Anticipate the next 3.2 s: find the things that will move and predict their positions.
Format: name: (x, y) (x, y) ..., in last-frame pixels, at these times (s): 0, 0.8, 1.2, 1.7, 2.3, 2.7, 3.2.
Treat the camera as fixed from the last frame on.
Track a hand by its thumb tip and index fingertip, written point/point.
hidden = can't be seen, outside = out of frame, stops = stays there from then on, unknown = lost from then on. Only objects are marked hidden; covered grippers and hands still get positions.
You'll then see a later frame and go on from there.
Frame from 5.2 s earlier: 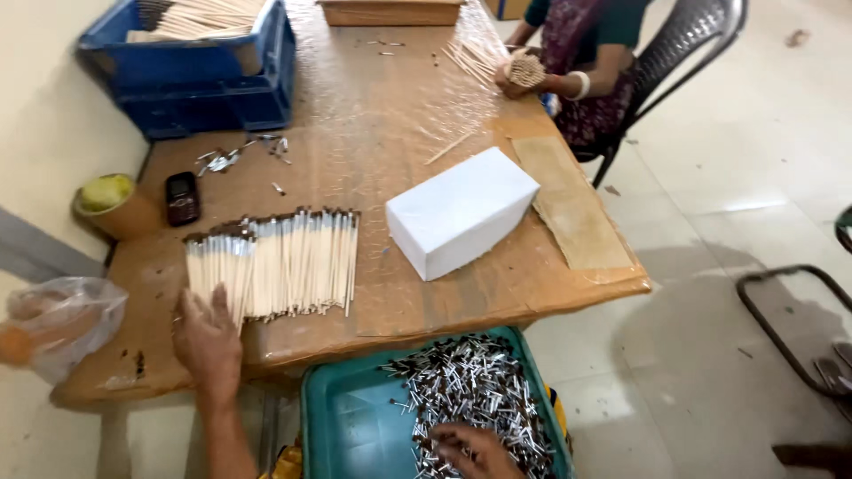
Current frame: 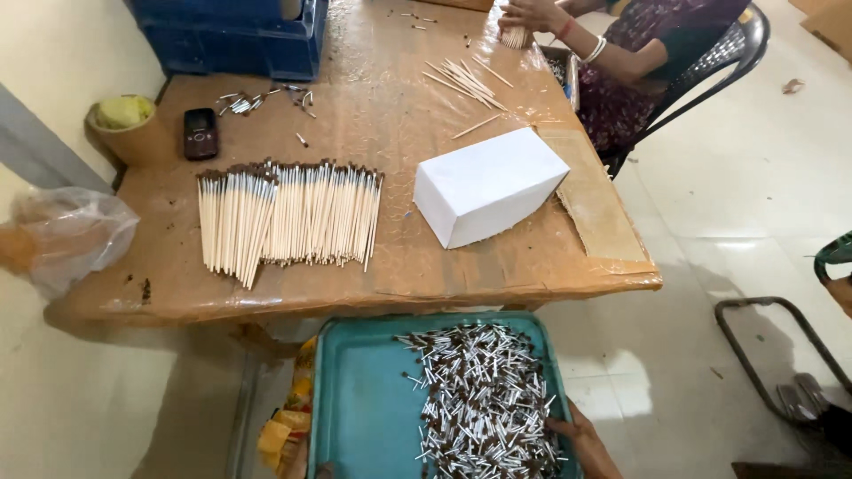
teal plastic tray of brush tips: (439, 410) (558, 444) (358, 243) (251, 115) (252, 126) (253, 131) (236, 125)
left hand: (334, 468)/(331, 441) outside/(324, 476) outside/(61, 302) (59, 174)/(64, 142) (76, 165)/(80, 139) (70, 159)/(81, 142) (34, 125)/(56, 122)
right hand: (552, 423)/(552, 398) outside/(740, 439) (589, 255)/(563, 205) (408, 106)/(399, 102) (395, 130)/(395, 131) (392, 137)/(395, 141) (385, 134)/(390, 143)

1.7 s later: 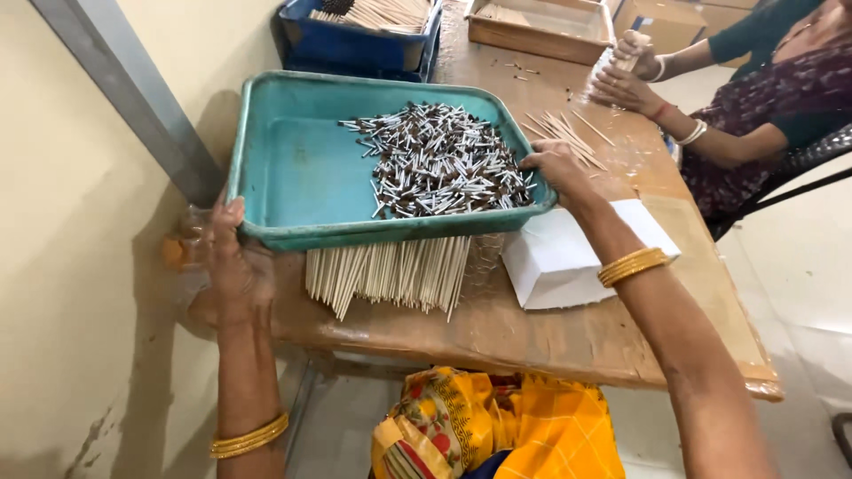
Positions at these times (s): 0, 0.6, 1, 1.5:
teal plastic tray of brush tips: (386, 162) (380, 170) (378, 173) (365, 166)
left hand: (236, 207)/(240, 177) (243, 196)/(248, 172) (237, 189)/(245, 174) (214, 156)/(229, 154)
right hand: (525, 163)/(516, 157) (503, 181)/(502, 181) (498, 187)/(500, 191) (493, 185)/(496, 193)

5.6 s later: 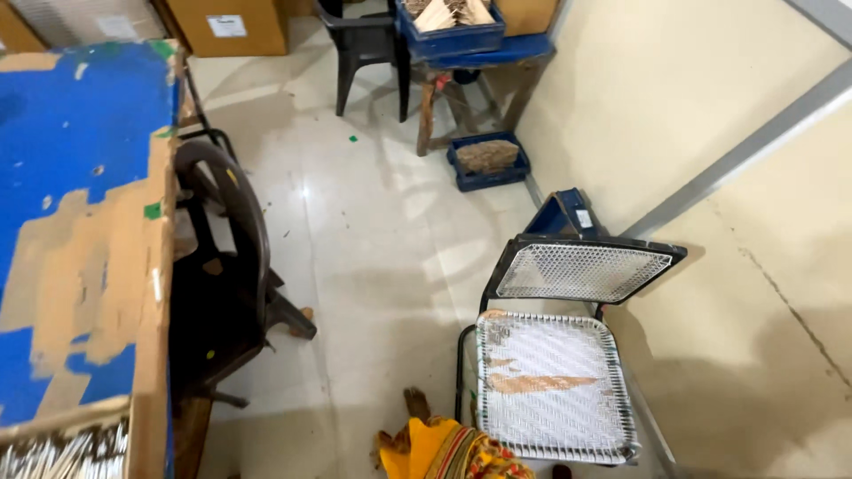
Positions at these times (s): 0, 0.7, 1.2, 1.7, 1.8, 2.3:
blue crate of wooden-handled brushes: (450, 20) (450, 20) (450, 20) (450, 20) (450, 20) (464, 61)

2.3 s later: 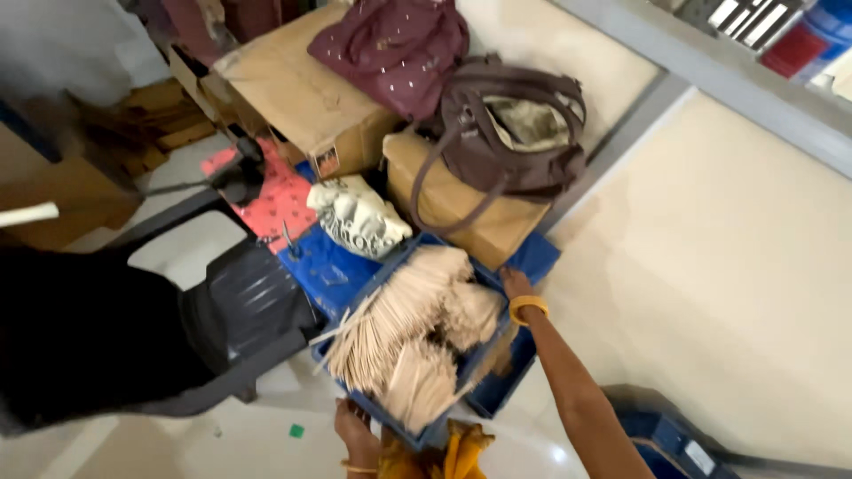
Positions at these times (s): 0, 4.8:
left hand: (338, 398)/(356, 389) outside

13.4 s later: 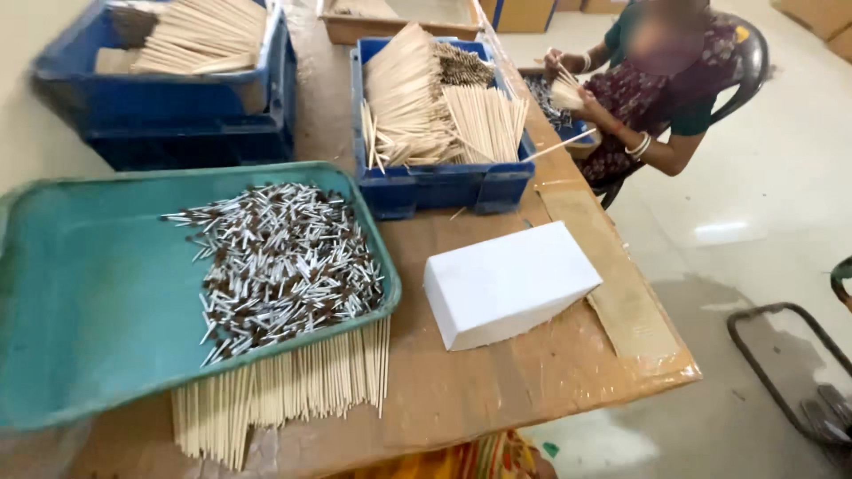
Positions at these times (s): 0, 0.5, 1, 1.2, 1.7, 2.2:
teal plastic tray of brush tips: (186, 286) (186, 286) (186, 286) (208, 260) (98, 345) outside

